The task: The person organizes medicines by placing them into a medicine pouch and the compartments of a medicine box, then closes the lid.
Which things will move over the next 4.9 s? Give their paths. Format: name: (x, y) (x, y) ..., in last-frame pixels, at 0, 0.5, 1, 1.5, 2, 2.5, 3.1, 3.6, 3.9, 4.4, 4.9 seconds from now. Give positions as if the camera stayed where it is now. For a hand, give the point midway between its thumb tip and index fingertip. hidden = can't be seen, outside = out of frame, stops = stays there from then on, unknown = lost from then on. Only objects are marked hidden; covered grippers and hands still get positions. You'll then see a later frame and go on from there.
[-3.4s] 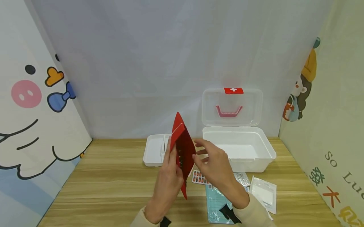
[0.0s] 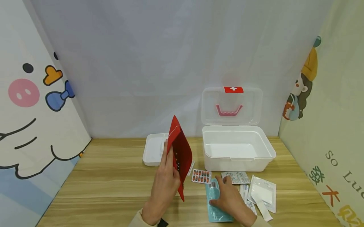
red medicine pouch: (180, 154) (180, 154) (181, 154) (181, 155) (180, 154) (181, 153) (184, 152) (183, 152) (184, 152) (185, 153) (188, 153)
teal sachet: (220, 201) (220, 199) (219, 198) (220, 193) (220, 184) (221, 172) (213, 162) (202, 161) (198, 159) (193, 157) (191, 157)
left hand: (171, 153) (172, 153) (172, 153) (172, 153) (172, 153) (172, 152) (175, 151) (178, 152) (179, 152) (182, 153) (184, 153)
right hand: (209, 185) (213, 182) (214, 180) (217, 172) (218, 167) (221, 157) (215, 150) (203, 148) (199, 145) (193, 145) (189, 143)

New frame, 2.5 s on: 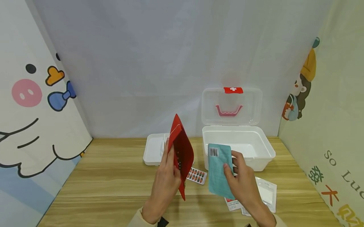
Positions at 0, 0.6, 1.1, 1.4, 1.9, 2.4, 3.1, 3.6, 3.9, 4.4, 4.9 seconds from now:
teal sachet: (221, 171) (212, 161) (202, 160) (197, 157) (193, 156) (190, 156) (189, 154) (188, 153) (186, 151) (182, 153) (175, 151)
left hand: (173, 152) (176, 151) (178, 151) (179, 151) (182, 152) (184, 153) (185, 153) (184, 154) (182, 154) (178, 152) (171, 152)
right hand: (221, 156) (214, 149) (203, 147) (199, 145) (193, 144) (189, 142) (186, 147) (185, 149) (184, 149) (184, 148) (195, 147)

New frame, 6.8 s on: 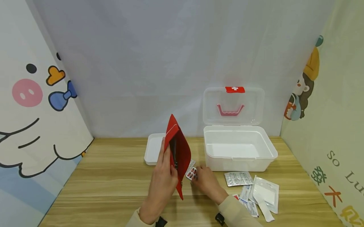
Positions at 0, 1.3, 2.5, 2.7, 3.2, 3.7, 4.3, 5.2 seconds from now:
red medicine pouch: (178, 153) (179, 154) (179, 155) (179, 154) (180, 154) (181, 154) (183, 154) (188, 155)
blister pack of orange capsules: (195, 175) (198, 185) (202, 182) (203, 176) (209, 164) (207, 158) (201, 158) (195, 157)
left hand: (169, 151) (170, 152) (170, 152) (170, 152) (171, 151) (172, 152) (175, 152) (182, 154)
right hand: (193, 174) (193, 179) (196, 170) (198, 166) (204, 154) (204, 150) (199, 149) (194, 148)

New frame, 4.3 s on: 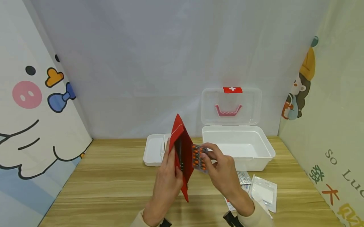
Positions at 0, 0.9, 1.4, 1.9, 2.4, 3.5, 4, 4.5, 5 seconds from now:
red medicine pouch: (182, 154) (186, 155) (188, 156) (190, 156) (192, 157) (185, 155) (179, 154) (166, 151) (168, 151)
teal sachet: (179, 151) hidden hidden hidden hidden hidden (175, 151) (162, 150) (163, 149)
blister pack of orange capsules: (200, 158) (194, 157) (192, 158) (193, 158) hidden hidden (178, 155) (166, 154) (167, 155)
left hand: (174, 152) (181, 154) (183, 156) (186, 156) (188, 156) (182, 153) (171, 152) (159, 151) (160, 150)
right hand: (198, 149) (193, 148) (192, 146) (190, 145) (191, 147) (185, 146) (197, 141) (194, 148) (184, 159)

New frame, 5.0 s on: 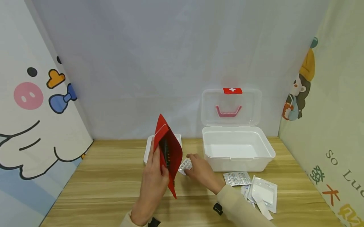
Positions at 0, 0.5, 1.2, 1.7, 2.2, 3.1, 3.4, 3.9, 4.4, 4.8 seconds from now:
red medicine pouch: (168, 152) (171, 154) (172, 155) (172, 158) (173, 159) (173, 157) (175, 157) (182, 156) (184, 157) (185, 158)
teal sachet: (164, 150) (166, 151) (167, 151) (168, 154) (170, 155) (170, 154) (172, 154) (178, 153) hidden hidden
blister pack of orange capsules: (168, 155) (170, 157) (171, 157) (172, 161) (173, 162) (174, 160) (176, 159) (182, 158) hidden hidden
blister pack of small white tablets: (185, 166) (186, 165) (186, 165) (185, 171) (187, 175) (203, 160) (208, 156) (204, 152) (194, 149) (192, 150)
left hand: (160, 150) (163, 151) (164, 152) (164, 153) (165, 154) (165, 152) (167, 152) (174, 152) (177, 152) (178, 153)
right hand: (184, 160) (182, 158) (182, 162) (185, 166) (185, 168) (199, 155) (204, 150) (200, 146) (191, 144) (188, 144)

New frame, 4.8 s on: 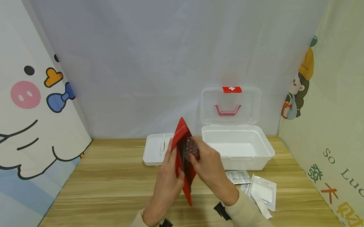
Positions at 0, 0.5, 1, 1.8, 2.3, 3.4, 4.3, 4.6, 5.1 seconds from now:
right hand: (187, 144) (187, 142) (189, 144) (189, 145) (188, 144) (215, 152) (224, 170) (227, 173) (226, 175)

